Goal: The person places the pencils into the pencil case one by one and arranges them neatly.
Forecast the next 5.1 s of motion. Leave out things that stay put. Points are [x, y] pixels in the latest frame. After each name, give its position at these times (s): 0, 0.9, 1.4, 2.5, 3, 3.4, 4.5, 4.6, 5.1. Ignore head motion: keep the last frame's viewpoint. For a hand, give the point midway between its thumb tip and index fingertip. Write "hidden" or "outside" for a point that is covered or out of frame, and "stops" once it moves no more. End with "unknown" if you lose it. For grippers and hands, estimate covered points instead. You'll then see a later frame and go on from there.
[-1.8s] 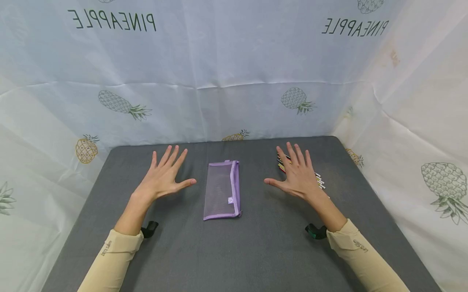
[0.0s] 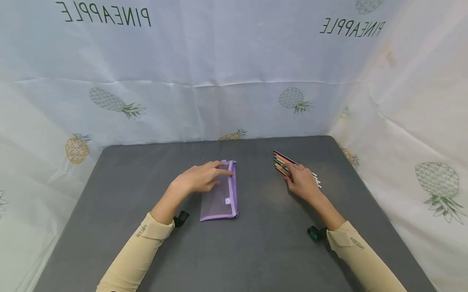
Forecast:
red pencil: hidden [291, 182] [278, 181] [242, 173] [234, 184] [229, 186] [211, 196] stops
right hand: [286, 173] [279, 171] [265, 170] [244, 160] [237, 172] [236, 175] [258, 166] [269, 165] [285, 173]

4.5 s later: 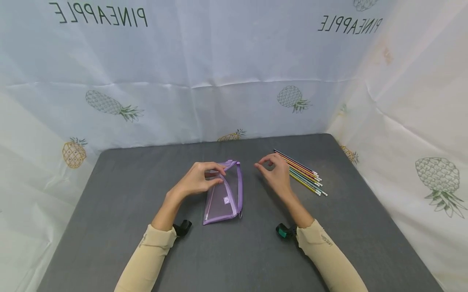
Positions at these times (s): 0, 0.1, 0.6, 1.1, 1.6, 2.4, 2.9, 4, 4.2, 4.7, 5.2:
purple mesh pencil case: [223, 193] [223, 193] [224, 194] [224, 193] [223, 194] [223, 194] [223, 194] [223, 194] [224, 194] [227, 191] [233, 189]
yellow pencil: [298, 178] [298, 178] [298, 180] [296, 180] [286, 174] [249, 173] [238, 177] [228, 190] [227, 191] [226, 187] [223, 192]
right hand: [258, 165] [269, 165] [286, 172] [285, 170] [278, 154] [256, 150] [244, 159] [236, 169] [237, 170] [269, 157] [292, 171]

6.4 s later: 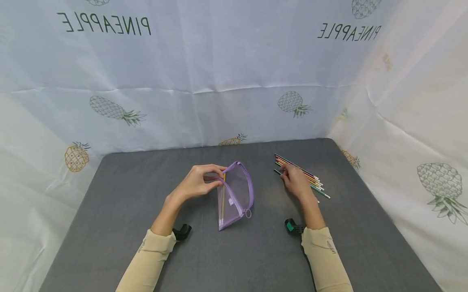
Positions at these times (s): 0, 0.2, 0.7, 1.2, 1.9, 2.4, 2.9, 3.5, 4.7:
black pencil: [296, 186] [297, 185] [288, 177] [274, 169] [248, 179] [240, 188] [235, 194] [225, 201] [226, 202]
right hand: [282, 173] [282, 170] [278, 156] [278, 145] [252, 155] [243, 166] [239, 174] [247, 168] [291, 173]

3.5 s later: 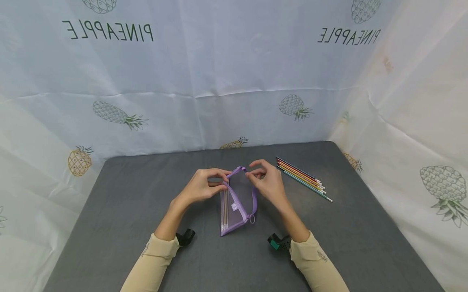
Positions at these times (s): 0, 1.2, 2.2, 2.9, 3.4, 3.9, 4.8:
teal green pencil: [308, 187] [308, 186] [304, 182] [279, 177] [261, 184] [253, 191] [245, 199]
right hand: [248, 171] [292, 176] [289, 168] [284, 150] [268, 158] [257, 166] [250, 175]

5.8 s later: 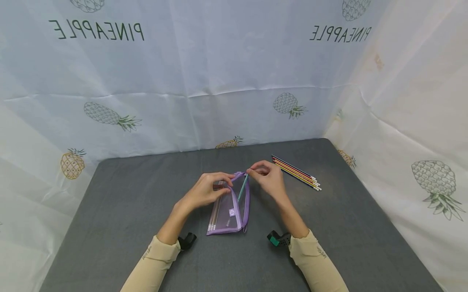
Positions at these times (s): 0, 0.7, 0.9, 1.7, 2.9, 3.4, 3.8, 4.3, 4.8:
teal green pencil: [238, 200] [228, 202] [228, 202] [226, 206] [224, 213] stops
dark blue striped pencil: [295, 176] [295, 176] [295, 176] [295, 176] [290, 172] [285, 169] [277, 177] [268, 180] [249, 187]
right hand: [248, 172] [248, 173] [259, 167] [295, 175] [289, 171] [283, 164] [277, 158] [272, 157] [253, 164]

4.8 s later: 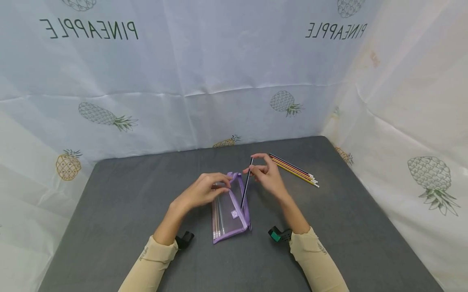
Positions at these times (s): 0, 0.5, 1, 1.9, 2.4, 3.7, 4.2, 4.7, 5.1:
dark blue striped pencil: [246, 186] [243, 190] [238, 194] [235, 197] [233, 198] [226, 203] hidden hidden hidden
right hand: [250, 162] [245, 166] [241, 169] [241, 172] [239, 175] [284, 158] [291, 167] [288, 172] [287, 168]

